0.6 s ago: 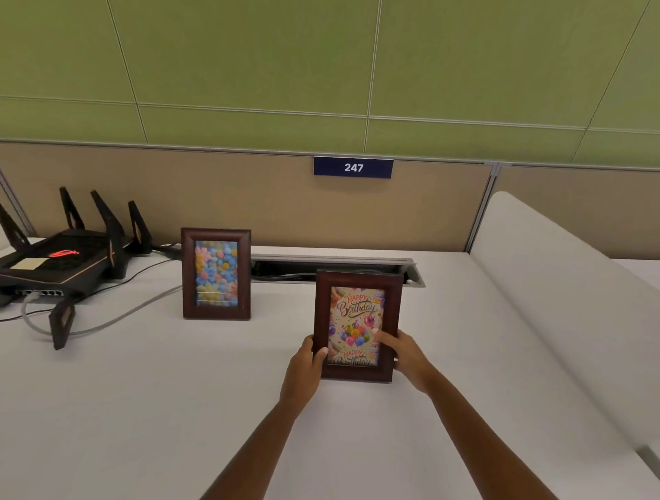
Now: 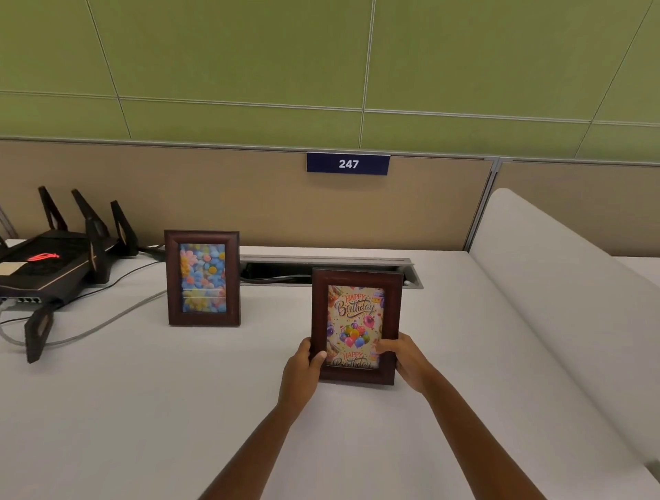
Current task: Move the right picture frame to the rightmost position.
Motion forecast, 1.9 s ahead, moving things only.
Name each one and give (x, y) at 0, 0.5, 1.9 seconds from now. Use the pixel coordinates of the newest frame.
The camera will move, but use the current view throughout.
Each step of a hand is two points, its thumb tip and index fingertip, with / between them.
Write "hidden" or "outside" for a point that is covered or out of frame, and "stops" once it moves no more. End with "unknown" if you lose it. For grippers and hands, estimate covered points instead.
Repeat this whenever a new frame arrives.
dark wooden frame with Happy Birthday picture: (356, 327) (420, 292) (456, 287)
left hand: (322, 349)/(317, 341) (386, 307)/(381, 303) (418, 317)/(411, 303)
right hand: (369, 352)/(366, 332) (429, 315)/(427, 297) (466, 312)/(469, 297)

